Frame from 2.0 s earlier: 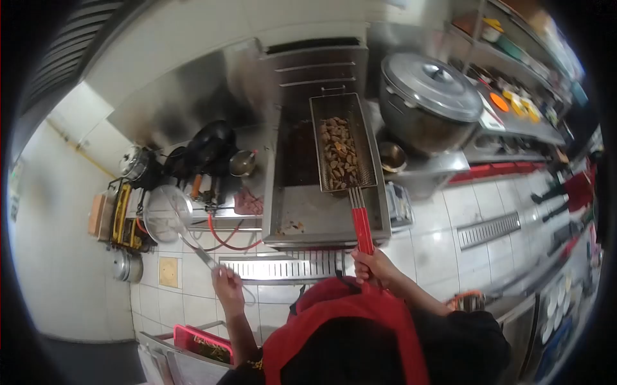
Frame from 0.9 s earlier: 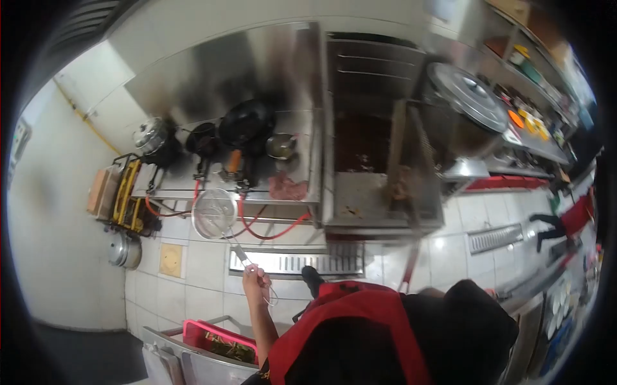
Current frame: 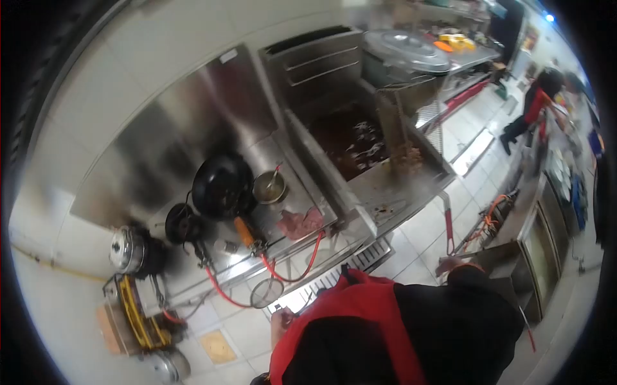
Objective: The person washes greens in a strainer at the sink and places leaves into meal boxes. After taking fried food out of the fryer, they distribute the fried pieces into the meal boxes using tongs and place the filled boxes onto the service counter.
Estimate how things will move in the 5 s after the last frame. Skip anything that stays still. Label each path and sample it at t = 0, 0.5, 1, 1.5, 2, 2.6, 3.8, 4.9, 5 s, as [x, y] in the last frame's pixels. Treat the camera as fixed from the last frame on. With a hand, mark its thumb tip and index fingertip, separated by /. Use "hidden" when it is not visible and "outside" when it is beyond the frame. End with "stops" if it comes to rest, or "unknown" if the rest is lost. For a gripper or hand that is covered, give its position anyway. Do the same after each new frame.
wire fryer basket with red handle: [410, 130] [410, 130] [410, 130] [400, 128] [396, 130] [401, 100] [387, 89] [362, 120] [360, 120]
long-handled mesh strainer: [267, 293] [198, 278] [182, 148] [329, 100] [336, 113] [365, 140] [419, 125] [408, 139] [408, 141]
left hand: [290, 313]/[292, 316] [215, 333]/[217, 335] [262, 239]/[256, 233] [359, 185]/[358, 183] [355, 197]/[354, 190] [367, 211]/[366, 204] [404, 194]/[405, 188] [381, 209]/[384, 203] [379, 211]/[382, 205]
right hand: [436, 283]/[440, 282] [409, 293]/[412, 293] [451, 233]/[454, 216] [441, 217]/[441, 216] [428, 226]/[430, 230] [439, 169]/[440, 173] [428, 189]/[429, 184] [433, 197]/[433, 192] [433, 196]/[433, 191]

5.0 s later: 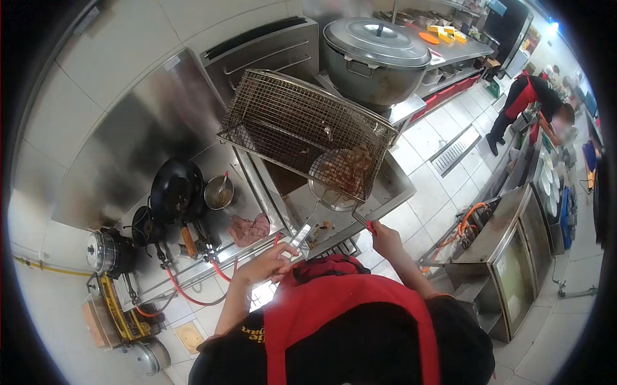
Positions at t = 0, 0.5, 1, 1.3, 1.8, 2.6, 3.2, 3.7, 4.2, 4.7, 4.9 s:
wire fryer basket with red handle: [307, 133] [304, 135] [318, 84] [316, 98] [289, 93] [282, 112] stops
long-handled mesh strainer: [337, 180] [338, 187] [313, 181] [296, 189] [324, 193] [356, 162] [389, 121] [439, 46] [445, 20] [410, 8] [403, 6]
left hand: [289, 265]/[297, 255] [289, 267]/[296, 261] [271, 272]/[279, 261] [259, 277]/[267, 268] [273, 271]/[280, 265] [324, 243]/[328, 236] [428, 187]/[423, 181] [473, 77]/[469, 76] [463, 35]/[462, 34] [430, 17]/[430, 18] [425, 14]/[425, 15]
right hand: [374, 231]/[374, 227] [370, 231]/[370, 226] [377, 206]/[379, 202] [375, 185]/[379, 185] [339, 115]/[331, 119] [432, 135]/[417, 137] [525, 155]/[519, 153] [511, 106]/[507, 106] [517, 105]/[515, 106] [480, 54]/[478, 54] [455, 37]/[454, 37]

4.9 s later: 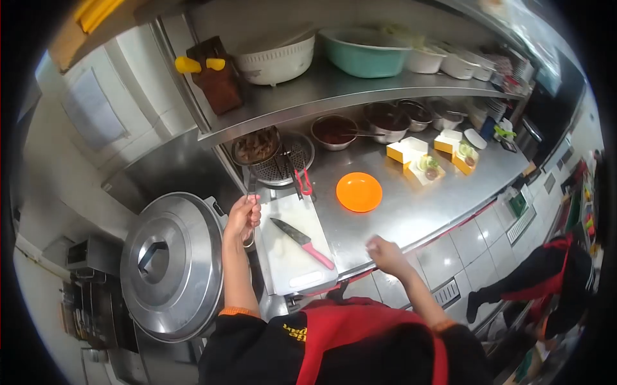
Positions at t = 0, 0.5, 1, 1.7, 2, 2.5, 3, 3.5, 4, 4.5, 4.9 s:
long-handled mesh strainer: [256, 146] [249, 151] [257, 156] [266, 157] [265, 165] [265, 165] [265, 165] [265, 165] [350, 184] [347, 179] [346, 174]
perforated steel tongs: hidden [291, 163] [314, 141] [415, 175] [454, 157] [443, 154] [444, 153] [440, 158] [408, 158] [381, 165] [394, 156]
round perforated steel pan: [284, 159] [284, 159] [284, 159] [284, 159] [280, 160] [281, 164] [315, 172] [353, 178] [365, 176] stops
left hand: [254, 199]/[258, 201] [261, 197]/[262, 193] [267, 196]/[268, 193] [266, 201]/[275, 200] [279, 190]/[269, 190] [279, 182]/[282, 183] [310, 200]/[310, 201] [345, 206]/[339, 202] [376, 198]/[374, 214] [378, 212]/[377, 214] [381, 209]/[380, 210]
right hand: [369, 248]/[367, 244] [277, 169]/[275, 168] [329, 132]/[326, 127] [421, 201]/[416, 184] [453, 172]/[458, 170] [447, 170]/[447, 168] [446, 171]/[445, 168] [446, 176]/[445, 174] [430, 161]/[424, 151] [400, 156]/[396, 152] [418, 157]/[409, 149]

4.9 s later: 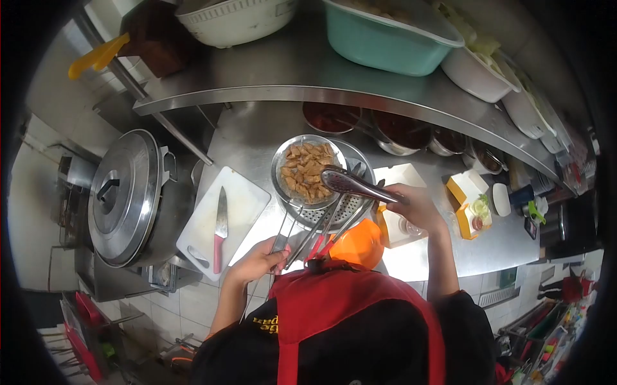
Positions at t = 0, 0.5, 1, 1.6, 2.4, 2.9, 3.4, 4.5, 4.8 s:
long-handled mesh strainer: [308, 171] [325, 166] [342, 171] [362, 191] [356, 191] [347, 185] [347, 183] [360, 193] [356, 188]
perforated steel tongs: [362, 187] [434, 230] [441, 217] [417, 204] [419, 206] [434, 219] [437, 209] [422, 213] [443, 225]
left hand: [287, 253]/[289, 252] [306, 253]/[308, 253] [321, 255]/[322, 254] [324, 262]/[326, 262] [319, 261]/[320, 259] [314, 257]/[315, 255] [314, 256]/[317, 254] [318, 262]/[323, 260] [316, 260]/[319, 258]
right hand: [389, 209]/[384, 191] [449, 251]/[451, 240] [454, 244]/[459, 230] [437, 226]/[443, 213] [435, 232]/[441, 223] [453, 247]/[455, 237] [453, 237]/[458, 226] [450, 235]/[452, 224] [464, 248]/[466, 235]

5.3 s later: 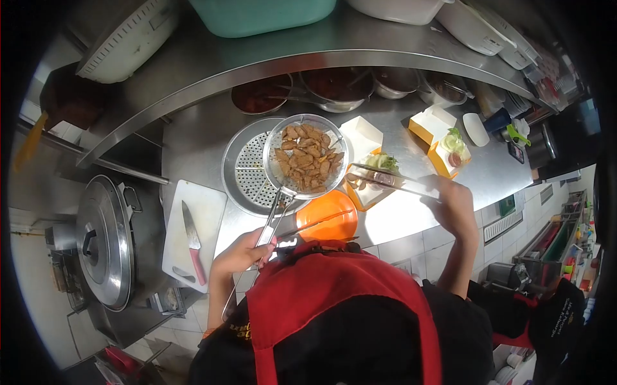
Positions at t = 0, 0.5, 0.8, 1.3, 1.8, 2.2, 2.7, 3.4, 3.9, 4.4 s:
long-handled mesh strainer: [306, 157] [312, 159] [308, 157] [311, 157] [300, 154] [299, 154] [310, 157] [325, 165] [323, 162] [317, 157]
perforated steel tongs: [390, 181] [377, 177] [390, 174] [397, 171] [403, 182] [404, 185] [399, 177] [372, 182] [391, 178] [408, 185]
left hand: [272, 247]/[274, 244] [277, 247]/[280, 244] [275, 245]/[278, 243] [276, 247]/[279, 244] [273, 242]/[275, 240] [272, 243]/[274, 241] [274, 245]/[278, 243] [284, 249]/[288, 247] [284, 247]/[286, 246] [280, 244]/[284, 242]
right hand: [427, 202]/[425, 182] [414, 194]/[413, 179] [423, 198]/[421, 183] [424, 197]/[420, 190] [427, 207]/[425, 199] [429, 206]/[429, 195] [429, 202]/[430, 185] [415, 189]/[406, 178] [428, 193]/[425, 179] [440, 201]/[438, 189]

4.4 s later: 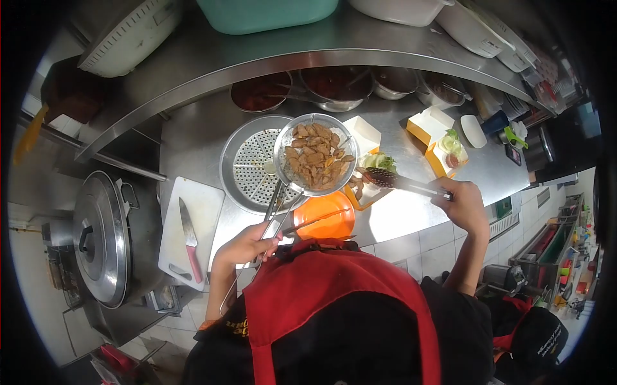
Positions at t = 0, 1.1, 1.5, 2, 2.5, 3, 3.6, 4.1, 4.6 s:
long-handled mesh strainer: [315, 155] [359, 138] [361, 134] [352, 134] [346, 132] [342, 133] [342, 133] [338, 132] [318, 128]
perforated steel tongs: [405, 184] [413, 175] [407, 166] [418, 174] [379, 173] [382, 170] [386, 171] [401, 173] [403, 183]
left hand: [277, 241]/[281, 239] [316, 210]/[320, 210] [316, 207]/[320, 207] [311, 210]/[315, 208] [309, 216]/[312, 213] [306, 217]/[311, 214] [306, 219]/[308, 217] [304, 217]/[306, 216] [290, 217]/[291, 216]
right hand: [437, 200]/[436, 188] [450, 185]/[443, 172] [439, 181]/[434, 163] [448, 187]/[446, 170] [405, 198]/[408, 180] [414, 197]/[414, 184] [417, 192]/[414, 199] [430, 195]/[422, 196] [429, 204]/[427, 197]

